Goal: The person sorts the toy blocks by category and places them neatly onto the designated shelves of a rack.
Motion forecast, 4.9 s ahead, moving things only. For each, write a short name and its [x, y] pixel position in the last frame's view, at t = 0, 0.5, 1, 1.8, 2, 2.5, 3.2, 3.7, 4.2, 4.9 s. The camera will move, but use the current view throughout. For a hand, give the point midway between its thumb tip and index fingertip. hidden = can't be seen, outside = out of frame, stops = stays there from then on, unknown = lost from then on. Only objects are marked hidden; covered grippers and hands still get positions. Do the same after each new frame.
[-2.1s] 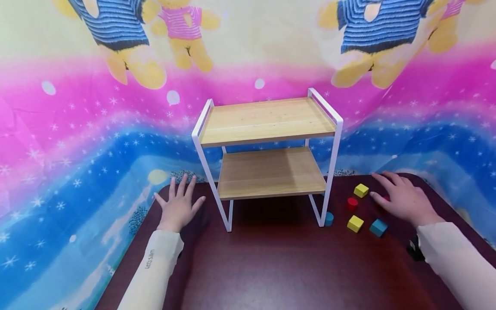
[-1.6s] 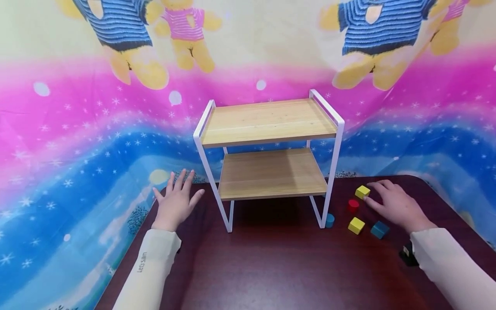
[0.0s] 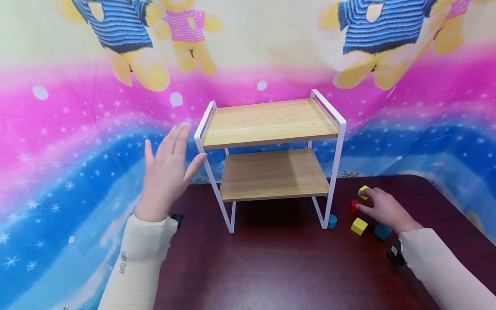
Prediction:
red cylinder block: [355, 207] [355, 207] [356, 205] [356, 205] [355, 205] [356, 205] [359, 202] [359, 200] [358, 196] [357, 194]
left hand: [199, 140] [209, 139] [213, 136] [214, 136] unknown
right hand: [361, 203] [359, 205] [358, 206] [357, 208] [357, 208] [357, 208] [360, 205] [359, 200] [358, 197] [356, 195]

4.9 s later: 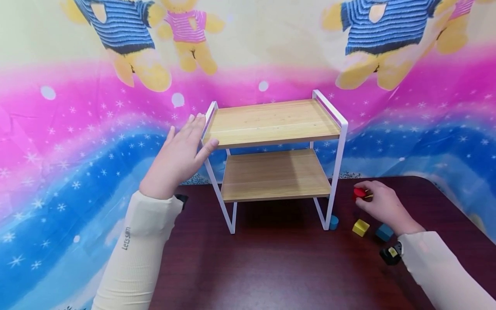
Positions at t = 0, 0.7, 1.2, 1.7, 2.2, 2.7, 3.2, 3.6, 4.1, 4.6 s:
red cylinder block: [359, 195] [357, 194] [358, 192] [357, 192] [355, 191] [352, 192] [347, 191] [344, 189] [340, 183] [332, 177]
right hand: [358, 196] [357, 195] [359, 194] [357, 192] [354, 192] [352, 193] [346, 191] [342, 189] [339, 183] [332, 178]

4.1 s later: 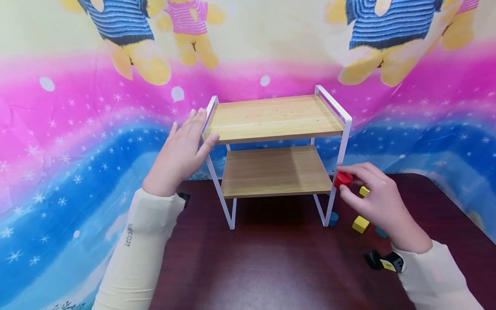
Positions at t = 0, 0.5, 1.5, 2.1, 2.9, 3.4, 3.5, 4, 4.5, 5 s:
red cylinder block: [343, 180] [335, 174] [329, 162] [323, 154] [310, 144] [304, 139] [303, 137] [291, 129] [278, 127] [265, 122]
right hand: [342, 180] [334, 175] [329, 161] [322, 154] [307, 144] [302, 138] [300, 136] [289, 128] [277, 126] [264, 122]

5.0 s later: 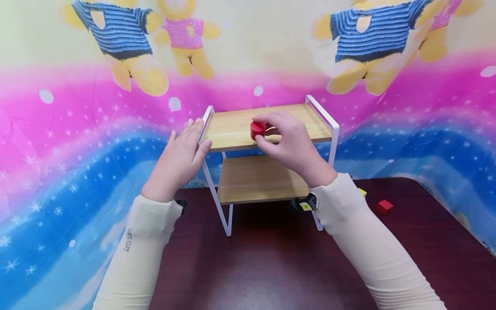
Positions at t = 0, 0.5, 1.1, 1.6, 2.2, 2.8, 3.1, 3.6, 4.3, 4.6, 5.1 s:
red cylinder block: [257, 130] [243, 131] [227, 132] [219, 132] [219, 135] stops
right hand: [256, 129] [241, 129] [224, 131] [215, 132] [215, 136] [216, 137] [218, 135] [229, 133] [255, 147] [268, 156] [281, 170]

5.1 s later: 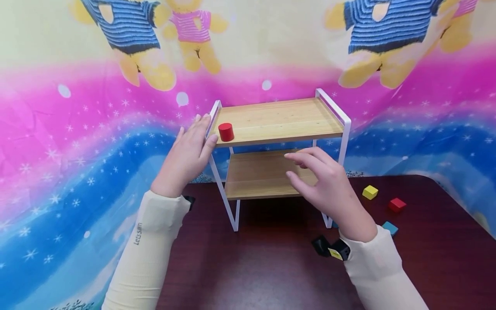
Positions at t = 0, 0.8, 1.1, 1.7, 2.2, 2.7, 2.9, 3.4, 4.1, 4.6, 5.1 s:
right hand: [289, 167] [332, 183] [347, 186] [350, 189] [345, 194] [344, 197] [342, 200] [340, 211] [338, 217] stops

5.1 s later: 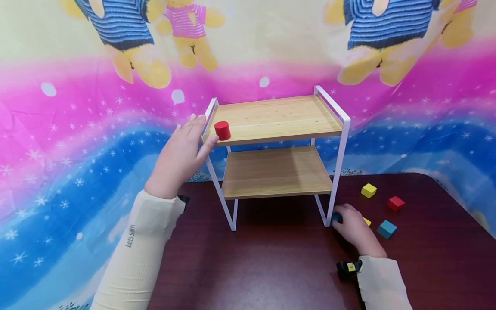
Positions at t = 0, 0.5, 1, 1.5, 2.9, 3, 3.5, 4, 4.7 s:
blue cylinder block: [336, 218] [337, 216] [339, 214] [343, 210] [347, 207] [347, 207] [346, 206] [343, 203] [342, 201]
right hand: [336, 219] [336, 218] [338, 215] [343, 211] [346, 208] [347, 208] [345, 204] [343, 202] [341, 198]

